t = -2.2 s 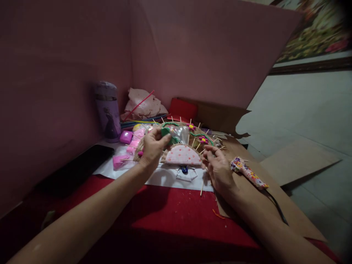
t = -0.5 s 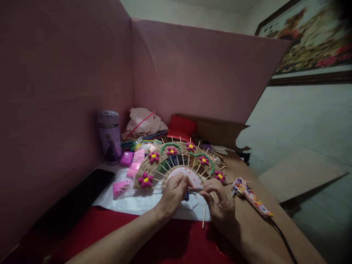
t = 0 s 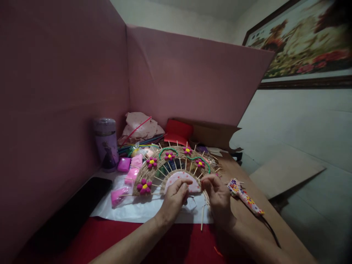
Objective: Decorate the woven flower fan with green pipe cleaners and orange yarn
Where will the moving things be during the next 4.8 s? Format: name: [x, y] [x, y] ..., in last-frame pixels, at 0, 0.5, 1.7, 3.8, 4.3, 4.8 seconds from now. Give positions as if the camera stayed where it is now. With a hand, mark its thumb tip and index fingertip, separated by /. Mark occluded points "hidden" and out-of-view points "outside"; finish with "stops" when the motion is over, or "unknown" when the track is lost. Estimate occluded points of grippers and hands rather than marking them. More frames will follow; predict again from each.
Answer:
left hand: [189, 181]/[193, 184] [179, 172]/[190, 174] [190, 184]/[191, 183] [187, 170]/[197, 157] [178, 159]/[187, 153] [167, 151]/[176, 145]
right hand: [203, 179]/[202, 184] [195, 166]/[190, 178] [220, 168]/[193, 158] unknown

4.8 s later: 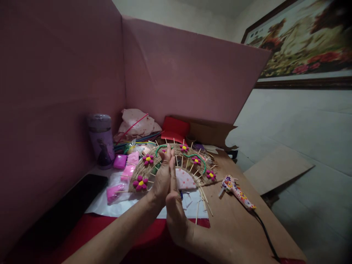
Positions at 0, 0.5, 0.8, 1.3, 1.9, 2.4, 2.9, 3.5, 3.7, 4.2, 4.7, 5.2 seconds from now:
green clay strand: hidden [166, 175] [177, 174] [179, 170] [176, 167] [176, 166] [161, 159] [153, 167] [152, 168] [149, 168] [147, 167] [146, 168]
left hand: [163, 148]/[173, 143] [154, 150]/[167, 152] [171, 159]/[178, 165] [182, 172]/[184, 172] [176, 165]/[176, 170] [178, 167]/[175, 168] [160, 160]/[160, 159] [148, 167]/[149, 167] [148, 168]/[148, 168] [146, 168]/[146, 171] [142, 167]/[144, 169] [141, 167]/[143, 170]
right hand: [175, 196]/[171, 162] [168, 170]/[167, 166] [178, 164]/[179, 161] [183, 162]/[181, 160] [183, 162]/[179, 162] [184, 161]/[181, 161] [175, 160]/[172, 161] [162, 170]/[156, 167] [161, 173]/[155, 167] [157, 175]/[149, 166] [154, 176]/[149, 167] [153, 181]/[145, 172]

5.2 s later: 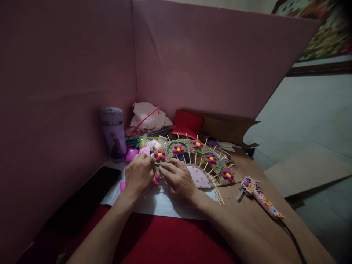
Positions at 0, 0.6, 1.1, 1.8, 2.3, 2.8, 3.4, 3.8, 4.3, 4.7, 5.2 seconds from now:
green clay strand: [157, 164] [152, 164] [149, 166] [146, 170] [148, 169] [148, 169] [148, 170] [148, 170] [148, 170] [152, 166] [152, 166]
left hand: [153, 162]/[154, 165] [150, 164]/[155, 162] [147, 167]/[151, 162] [142, 176]/[152, 172] [140, 177]/[148, 175] [142, 179]/[146, 178] [141, 181]/[144, 180] [143, 182]/[144, 182] [139, 179]/[145, 173] [138, 179]/[150, 169] [141, 174]/[153, 164]
right hand: [164, 178]/[157, 168] [164, 183]/[153, 170] [164, 182]/[153, 169] [163, 183]/[151, 169] [158, 181]/[151, 170] [158, 181]/[151, 170] [160, 181]/[151, 170] [165, 179]/[154, 169] [171, 173]/[161, 161] [171, 175]/[160, 164] [171, 175]/[161, 164]

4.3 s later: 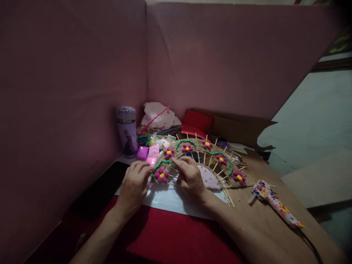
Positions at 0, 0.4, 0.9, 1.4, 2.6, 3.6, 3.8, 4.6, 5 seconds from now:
left hand: [149, 173]/[155, 168] [148, 174]/[160, 165] [151, 170]/[162, 160] [145, 171]/[155, 161] [146, 184]/[155, 178] [150, 185]/[159, 182] [150, 185]/[158, 182] [153, 187]/[161, 187] [154, 186]/[161, 187]
right hand: [180, 170]/[171, 157] [180, 172]/[170, 161] [180, 172]/[170, 161] [180, 171]/[170, 161] [179, 174]/[169, 167] stops

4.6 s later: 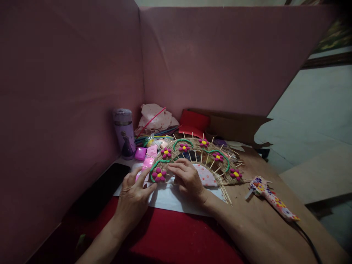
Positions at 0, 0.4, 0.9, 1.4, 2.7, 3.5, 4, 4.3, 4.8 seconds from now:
left hand: [151, 187]/[158, 186] [151, 186]/[158, 186] [145, 184]/[155, 176] [142, 183]/[152, 171] [141, 184]/[153, 169] [142, 180]/[151, 165] [143, 180]/[153, 168] stops

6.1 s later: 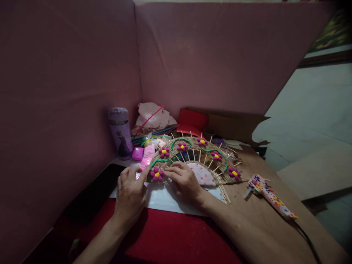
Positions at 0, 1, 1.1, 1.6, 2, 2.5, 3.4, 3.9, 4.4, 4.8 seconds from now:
left hand: [141, 182]/[150, 167] [146, 184]/[153, 174] [146, 184]/[153, 174] [145, 184]/[153, 176] stops

